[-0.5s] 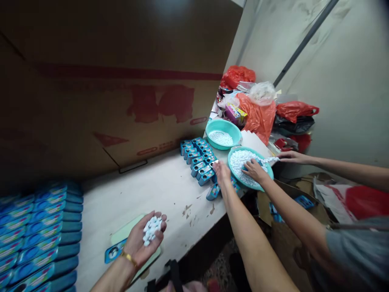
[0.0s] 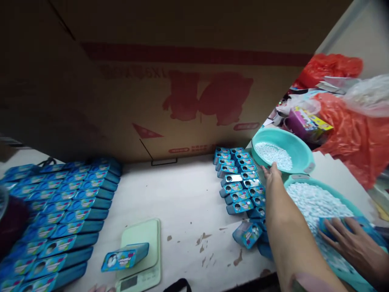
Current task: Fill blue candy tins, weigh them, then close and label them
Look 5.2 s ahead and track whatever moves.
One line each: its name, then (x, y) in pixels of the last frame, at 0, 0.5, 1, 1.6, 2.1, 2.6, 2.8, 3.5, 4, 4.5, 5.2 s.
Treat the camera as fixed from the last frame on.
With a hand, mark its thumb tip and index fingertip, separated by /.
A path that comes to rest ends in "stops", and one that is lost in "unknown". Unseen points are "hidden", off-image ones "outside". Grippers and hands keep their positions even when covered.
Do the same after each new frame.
blue candy tin: (125, 258) (125, 258) (125, 258) (125, 258) (125, 258) (122, 268) outside outside (114, 277) stops
teal basin of white candies: (281, 152) (240, 165) (183, 183) (167, 185) stops
handful of white candies: (129, 271) (106, 278) (80, 286) hidden hidden hidden hidden hidden hidden hidden hidden
small handful of white candies: hidden hidden hidden hidden hidden hidden hidden (105, 278) (100, 279) outside outside

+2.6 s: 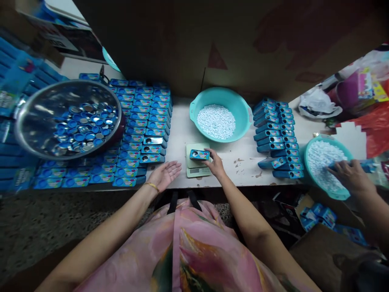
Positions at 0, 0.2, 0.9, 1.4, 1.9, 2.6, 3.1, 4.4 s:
blue candy tin: (199, 155) (189, 158) (196, 160) (201, 156) (200, 155) stops
small handful of white candies: hidden hidden (186, 159) (183, 159) (174, 180) (183, 193) (185, 177) (163, 189)
left hand: (169, 164)/(175, 163) (174, 155)/(180, 153) (185, 152)/(190, 151) (180, 153)/(185, 151) (175, 178)/(177, 172) (190, 196)/(194, 188) (188, 173)/(191, 168) (164, 185)/(166, 177)
right hand: (204, 160)/(206, 150) (197, 162)/(194, 152) (203, 165)/(197, 154) (207, 160)/(206, 151) (213, 172)/(211, 163) (190, 196)/(186, 193) (198, 164)/(194, 162) (202, 160)/(198, 154)

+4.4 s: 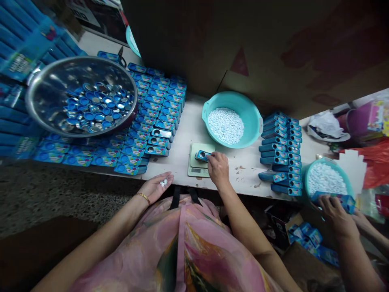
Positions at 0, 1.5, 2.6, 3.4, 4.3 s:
blue candy tin: (204, 156) (154, 160) stops
blue candy tin: (273, 177) hidden (201, 155) stops
small handful of white candies: (163, 182) (173, 181) (179, 188) (175, 182) hidden
left hand: (165, 179)/(168, 172) (177, 176)/(180, 173) (181, 193)/(187, 183) (179, 183)/(184, 174) (187, 191)/(193, 184)

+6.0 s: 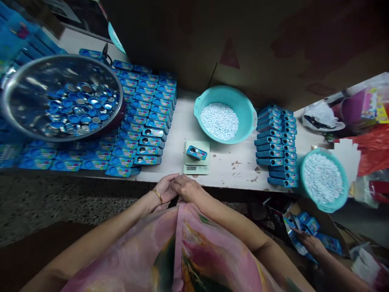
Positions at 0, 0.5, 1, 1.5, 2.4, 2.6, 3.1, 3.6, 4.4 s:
small handful of white candies: (168, 182) (175, 177) (170, 180) (165, 183) (170, 182) (173, 187) (174, 186) (170, 188) hidden
left hand: (180, 176)/(185, 177) (176, 171)/(180, 171) (172, 174)/(175, 173) (167, 177)/(170, 176) (171, 177)/(176, 175) (174, 177)/(179, 178) (177, 180)/(182, 180) (174, 183)/(179, 179) (173, 175)/(171, 176)
right hand: (177, 192)/(174, 187) (199, 157)/(195, 155) (198, 153)/(192, 151) (214, 161)/(211, 159) (193, 164)/(188, 158) (178, 191)/(173, 183) (192, 172)/(187, 169) (203, 175)/(198, 171) (203, 163)/(207, 151)

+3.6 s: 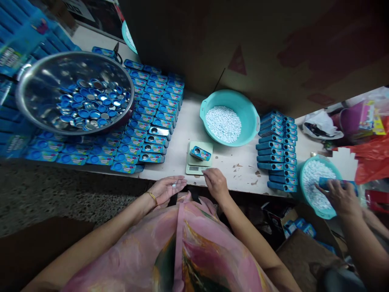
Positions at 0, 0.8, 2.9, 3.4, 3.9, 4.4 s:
blue candy tin: (201, 153) (201, 154) (149, 165) stops
blue candy tin: (270, 165) (270, 165) (261, 163) (199, 156) stops
small handful of white candies: (174, 186) hidden (168, 181) (163, 181) hidden hidden
left hand: (178, 182)/(183, 178) (178, 173)/(175, 174) (175, 174)/(175, 175) (170, 173)/(171, 174) (169, 177)/(170, 174) (187, 162)/(190, 162)
right hand: (207, 175)/(202, 170) (207, 163)/(211, 152) (258, 166)/(256, 167) (206, 161)/(206, 156) (229, 174)/(226, 172) (222, 183)/(218, 182)

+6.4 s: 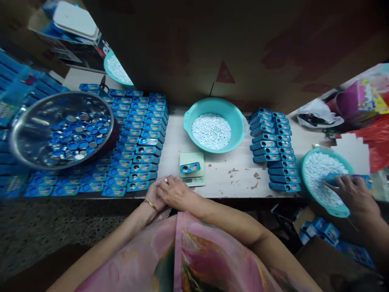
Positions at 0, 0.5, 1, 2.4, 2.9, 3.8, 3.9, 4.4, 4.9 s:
blue candy tin: (190, 168) (190, 168) (190, 168) (190, 168) (190, 168) (185, 167) (177, 156) (169, 110) (174, 105)
small handful of white candies: hidden (161, 200) (156, 204) (154, 203) (154, 201) (155, 206) (149, 208) (132, 220) (149, 195)
left hand: (169, 180)/(172, 182) (164, 192)/(166, 191) (160, 195)/(163, 195) (157, 196)/(159, 194) (157, 194)/(161, 191) (158, 200)/(162, 195) (152, 201)/(156, 195) (135, 210)/(137, 202) (152, 190)/(156, 183)
right hand: (164, 193)/(162, 191) (177, 189)/(172, 187) (186, 173)/(180, 171) (185, 172)/(182, 171) (214, 171)/(211, 169) (189, 170)/(185, 161) (181, 160)/(179, 150) (174, 108)/(171, 103) (261, 166)/(264, 160)

